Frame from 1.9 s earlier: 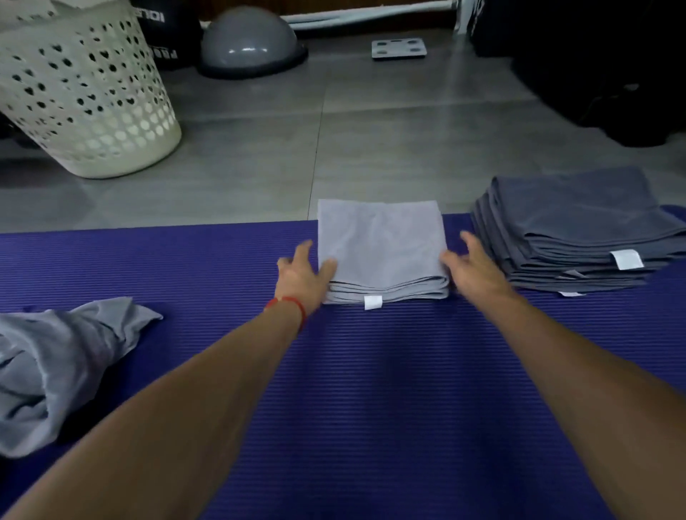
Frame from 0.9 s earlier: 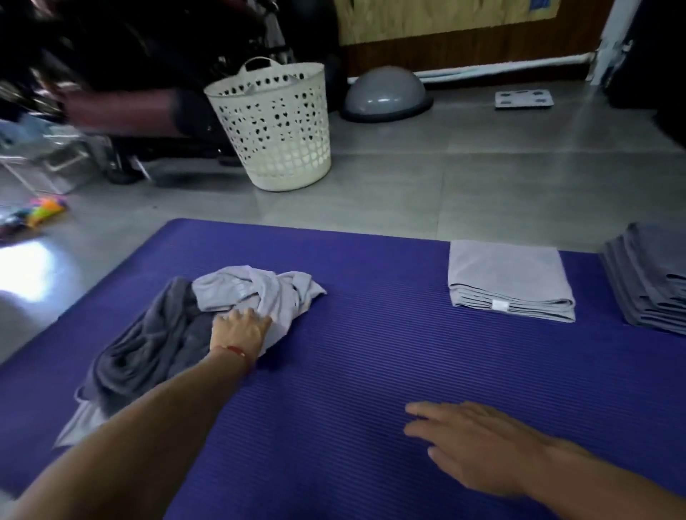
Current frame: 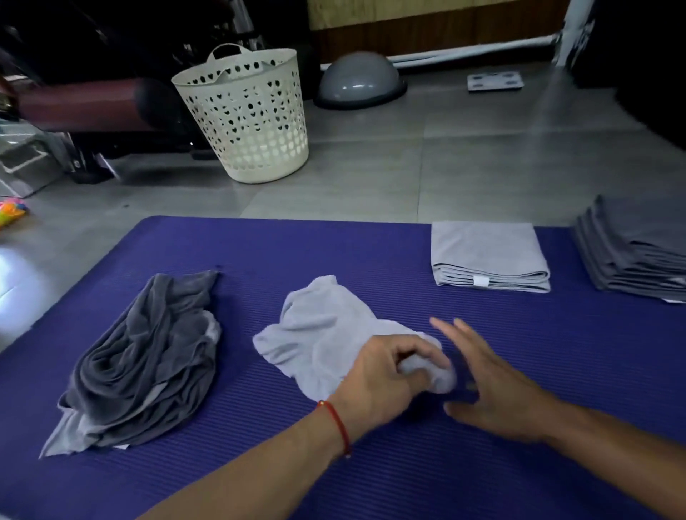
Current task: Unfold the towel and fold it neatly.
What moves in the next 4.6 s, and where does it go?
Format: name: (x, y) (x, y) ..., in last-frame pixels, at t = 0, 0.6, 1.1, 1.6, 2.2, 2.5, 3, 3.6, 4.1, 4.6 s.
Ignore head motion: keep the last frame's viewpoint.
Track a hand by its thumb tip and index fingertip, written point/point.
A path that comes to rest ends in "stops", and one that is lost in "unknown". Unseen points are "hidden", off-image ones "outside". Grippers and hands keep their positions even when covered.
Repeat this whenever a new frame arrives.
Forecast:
light grey towel with white logo: (338, 338) (447, 424) (453, 434) (461, 452) (479, 455) (471, 453) (508, 489) (504, 494) outside outside
left hand: (419, 373)/(440, 367) (388, 419)/(388, 394) (359, 384)/(362, 376) (323, 445)/(323, 434) (396, 466)/(395, 464) (380, 357)/(350, 324) (471, 407)/(476, 405) (488, 421)/(507, 412) (509, 514)/(517, 507) (537, 518)/outside
right hand: (439, 406)/(426, 326) (530, 447)/(510, 465) (526, 393)/(503, 384) (558, 419)/(549, 367) (475, 385)/(466, 366) outside (531, 407)/(522, 438) outside outside outside

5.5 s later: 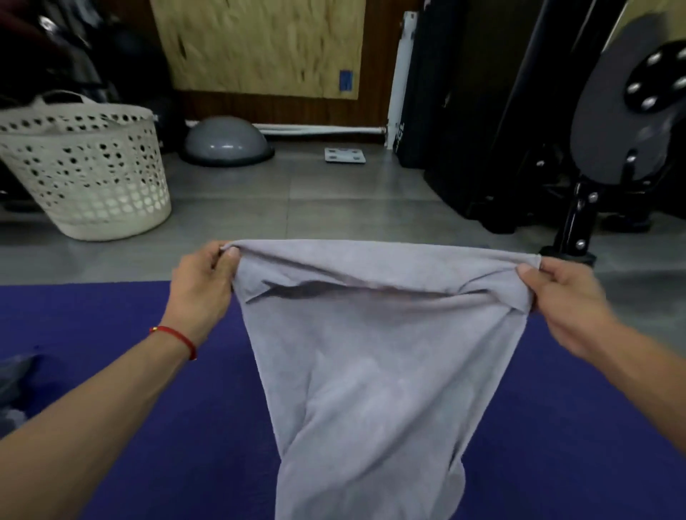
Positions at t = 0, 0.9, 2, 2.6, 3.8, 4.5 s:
light grey towel with white logo: (377, 359) (351, 361) (549, 446) (458, 406) (444, 443) (370, 457)
left hand: (236, 246)/(243, 255) (214, 253)/(225, 274) (476, 471)/(464, 409) (364, 365)/(377, 354) (320, 439)/(313, 418) (225, 499)/(228, 506)
right hand: (520, 266)/(505, 267) (479, 290)/(462, 298) outside (466, 413)/(455, 389) (404, 383)/(416, 372) (324, 397)/(338, 368)

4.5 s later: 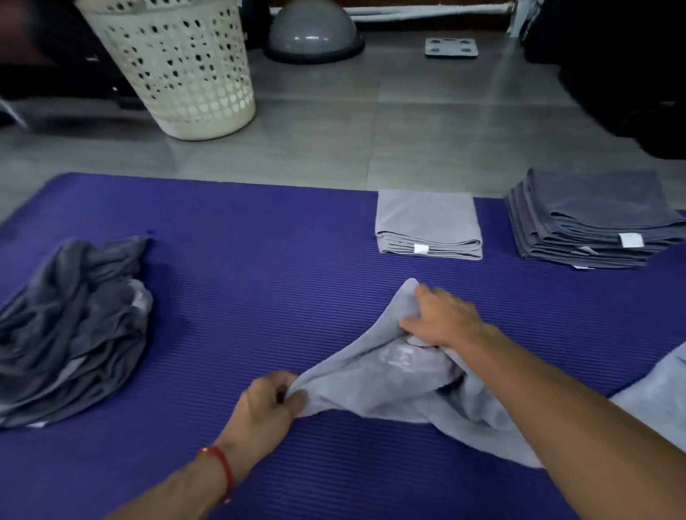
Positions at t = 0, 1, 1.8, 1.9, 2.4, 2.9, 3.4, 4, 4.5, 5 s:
light grey towel with white logo: (450, 391) (332, 375) (360, 388) (375, 381) (388, 389) (397, 384) (405, 397) (431, 394) (474, 413) (481, 385)
left hand: (301, 393)/(304, 400) (164, 466)/(178, 468) (221, 469)/(233, 414) (283, 486)/(311, 426) outside (410, 479)/(427, 473) (408, 519)/outside (440, 479)/(446, 457) (476, 391)/(473, 352) (470, 393)/(470, 354)
right hand: (404, 321)/(421, 295) (273, 232)/(273, 237) (360, 386)/(350, 365) (413, 422)/(395, 387) outside outside outside outside outside/(669, 325) outside

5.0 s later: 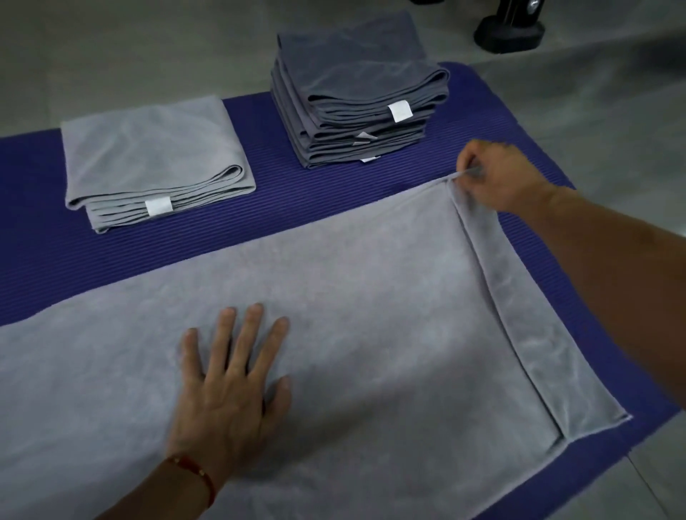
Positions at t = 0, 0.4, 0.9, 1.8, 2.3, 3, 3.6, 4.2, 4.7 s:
light grey towel with white logo: (295, 359) (293, 365) (231, 399) (211, 429) (198, 448) (152, 478) (213, 434) (263, 424) (366, 414)
left hand: (281, 381)/(272, 326) (280, 382)/(273, 326) (280, 379)/(272, 323) outside outside outside outside outside (278, 148)/(308, 127)
right hand: (460, 182)/(462, 177) (456, 185)/(475, 163) (389, 354)/(420, 316) (171, 479)/(204, 404) (170, 478)/(203, 405) outside outside outside (588, 416)/(588, 426)

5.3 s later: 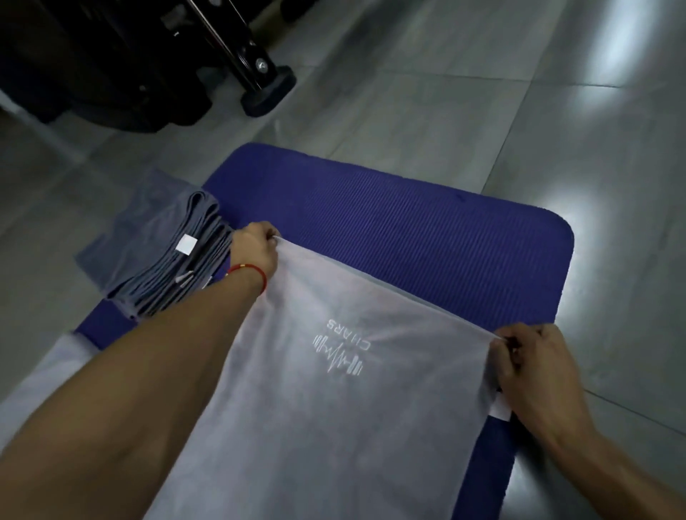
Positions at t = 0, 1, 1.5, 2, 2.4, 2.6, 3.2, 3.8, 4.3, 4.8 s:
light grey towel with white logo: (332, 391) (304, 447) outside outside outside outside outside outside outside outside
left hand: (268, 240)/(276, 239) (190, 280)/(198, 280) unknown
right hand: (498, 339)/(490, 344) (504, 340)/(504, 333) (22, 213)/outside outside outside (68, 454)/(86, 475) outside (178, 415)/(195, 389) (148, 381)/(149, 383) outside/(121, 498)

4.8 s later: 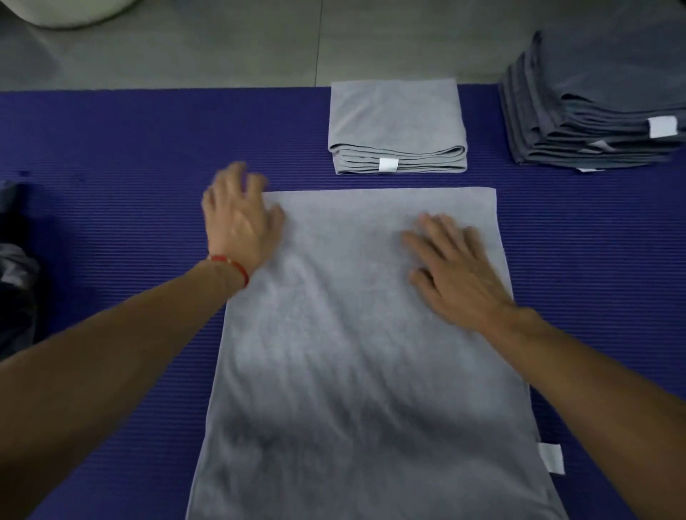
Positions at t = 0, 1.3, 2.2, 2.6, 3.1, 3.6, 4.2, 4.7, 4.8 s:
light grey towel with white logo: (370, 348) (364, 361) (366, 359) (365, 371) (370, 355) (365, 371) (365, 365) (364, 390) (362, 447)
left hand: (276, 209)/(261, 185) (275, 502)/(279, 486) outside/(279, 516) outside (228, 321)/(234, 308) outside/(206, 511) (203, 455)/(206, 446) (183, 431)/(210, 416) (173, 484)/(196, 481)
right hand: (416, 267)/(411, 233) (455, 487)/(457, 481) outside/(461, 497) outside/(483, 519) (508, 338)/(505, 323) outside (549, 469)/(544, 461) (564, 439)/(561, 428) outside/(564, 496)

